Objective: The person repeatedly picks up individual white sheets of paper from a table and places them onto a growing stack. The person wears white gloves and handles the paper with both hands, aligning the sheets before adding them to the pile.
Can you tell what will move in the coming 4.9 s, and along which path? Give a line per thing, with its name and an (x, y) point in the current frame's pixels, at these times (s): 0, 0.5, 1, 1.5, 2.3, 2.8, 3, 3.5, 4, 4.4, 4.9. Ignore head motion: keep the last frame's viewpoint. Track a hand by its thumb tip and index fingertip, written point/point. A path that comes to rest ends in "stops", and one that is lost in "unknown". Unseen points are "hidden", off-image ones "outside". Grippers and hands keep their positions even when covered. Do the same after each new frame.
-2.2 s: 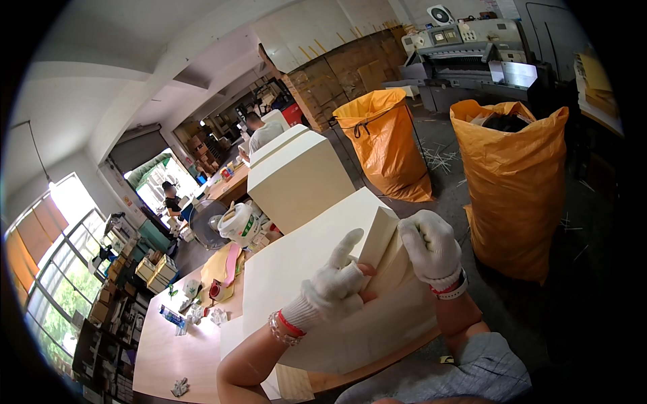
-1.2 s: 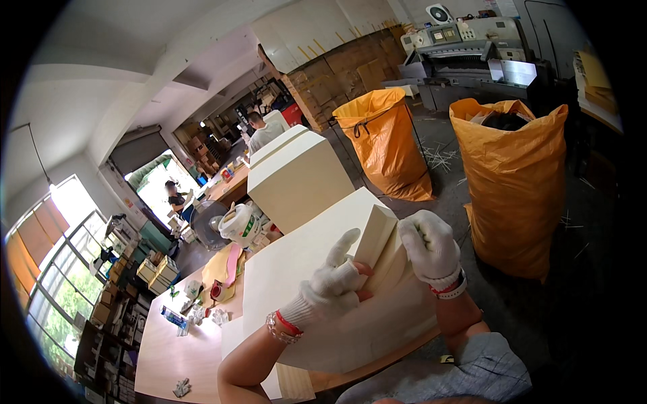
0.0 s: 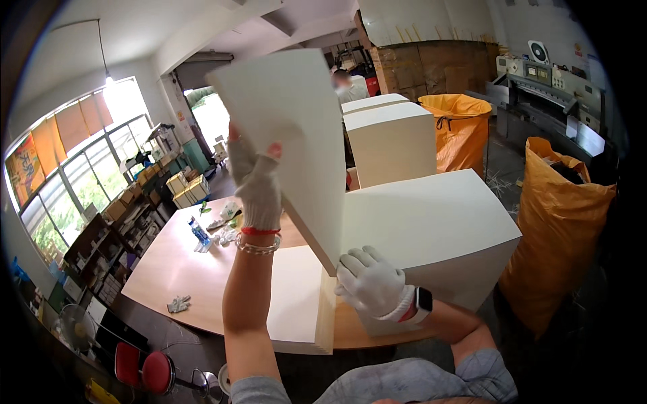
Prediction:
batch of white paper sheets: (293, 146) (196, 170) (279, 289) (280, 293) (277, 293) (315, 253) stops
batch of white paper sheets: (425, 220) (425, 220) (425, 220) (425, 220) (425, 220) (425, 220) (427, 216) (415, 208) (412, 208) stops
left hand: (277, 146)/(243, 113) (236, 215)/(201, 201) (271, 300)/(265, 287) (246, 335)/(242, 324) (242, 336)/(239, 328) (269, 292)/(264, 272) (385, 272)/(397, 249) (461, 244)/(464, 237) (463, 253)/(460, 235) (458, 249)/(461, 234) (464, 246)/(473, 226)
right hand: (345, 286)/(348, 272) (295, 296)/(302, 262) (308, 317)/(313, 308) (310, 346)/(314, 322) (311, 348)/(312, 327) (466, 259)/(471, 245) (517, 224)/(521, 224) (493, 201)/(503, 211) (507, 195)/(504, 202) (508, 194)/(510, 212) (508, 196)/(509, 213)

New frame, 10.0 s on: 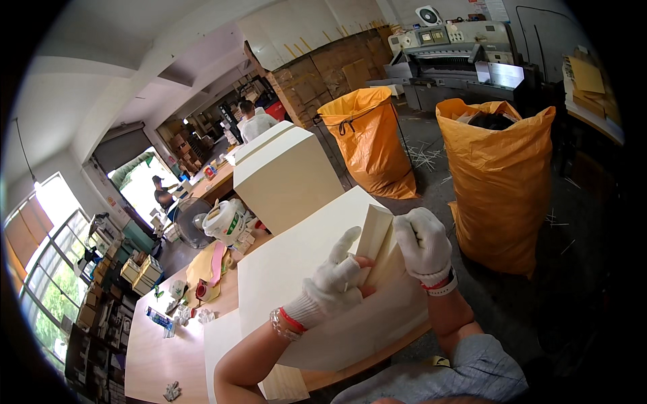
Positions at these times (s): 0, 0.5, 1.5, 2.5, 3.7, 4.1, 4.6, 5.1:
batch of white paper sheets: (306, 252) (306, 253) (307, 252) (307, 252) (310, 251) (308, 251) (311, 252) (299, 266)
left hand: (361, 284)/(368, 270) (365, 287)/(369, 266) (365, 286)/(361, 277) (365, 286)/(364, 278) (364, 284)/(364, 274) (365, 286)/(366, 274) (368, 291)/(363, 279) (384, 271)/(384, 242)
right hand: (397, 219)/(403, 233) (397, 220)/(404, 233) (398, 220)/(405, 232) (399, 220)/(404, 231) (401, 221)/(404, 231) (400, 222)/(404, 230) (404, 222)/(406, 229) (400, 260)/(396, 241)

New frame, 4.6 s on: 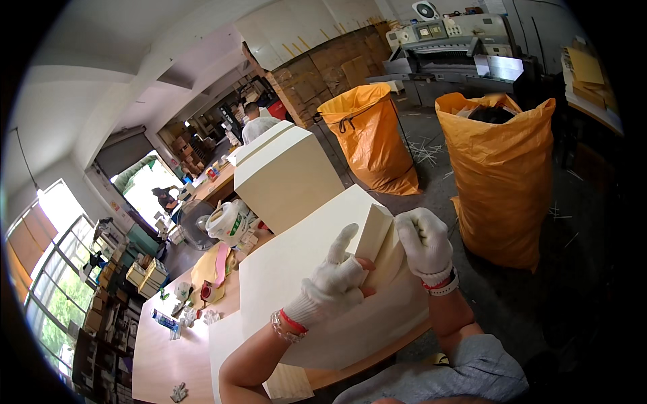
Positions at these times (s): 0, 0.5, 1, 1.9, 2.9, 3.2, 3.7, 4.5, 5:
batch of white paper sheets: (307, 251) (297, 266) (299, 270) (141, 312) (226, 365) (222, 367) (221, 367) (222, 364) (218, 351)
left hand: (366, 289)/(360, 277) (381, 268)/(380, 239) (304, 232)/(292, 199) (153, 317)/(129, 318) (241, 401)/(232, 394) (234, 403)/(230, 398) (232, 403)/(231, 401) (229, 398)/(228, 393) (209, 388)/(204, 382)
right hand: (399, 219)/(402, 226) (397, 257)/(393, 238) (403, 248)/(399, 233) (255, 366)/(239, 347) (283, 394)/(276, 371) (286, 397)/(274, 377) (288, 397)/(273, 378) (280, 400)/(271, 382) (309, 386)/(305, 384)

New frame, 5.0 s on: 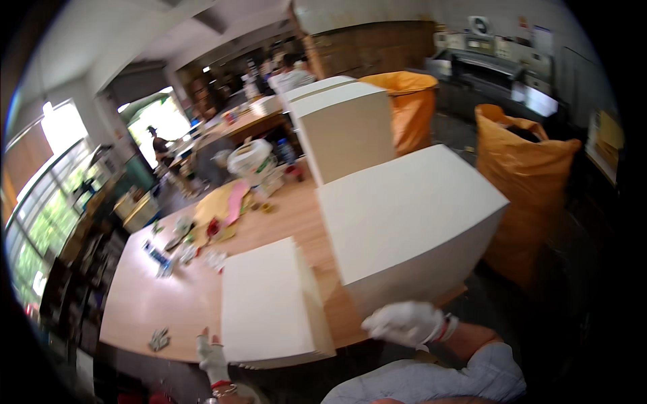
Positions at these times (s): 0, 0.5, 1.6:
left hand: (211, 337)/(205, 328) (438, 233)/(447, 221) (454, 228)/(457, 200)
right hand: (382, 332)/(376, 329) (498, 188)/(502, 201) (488, 169)/(488, 180)

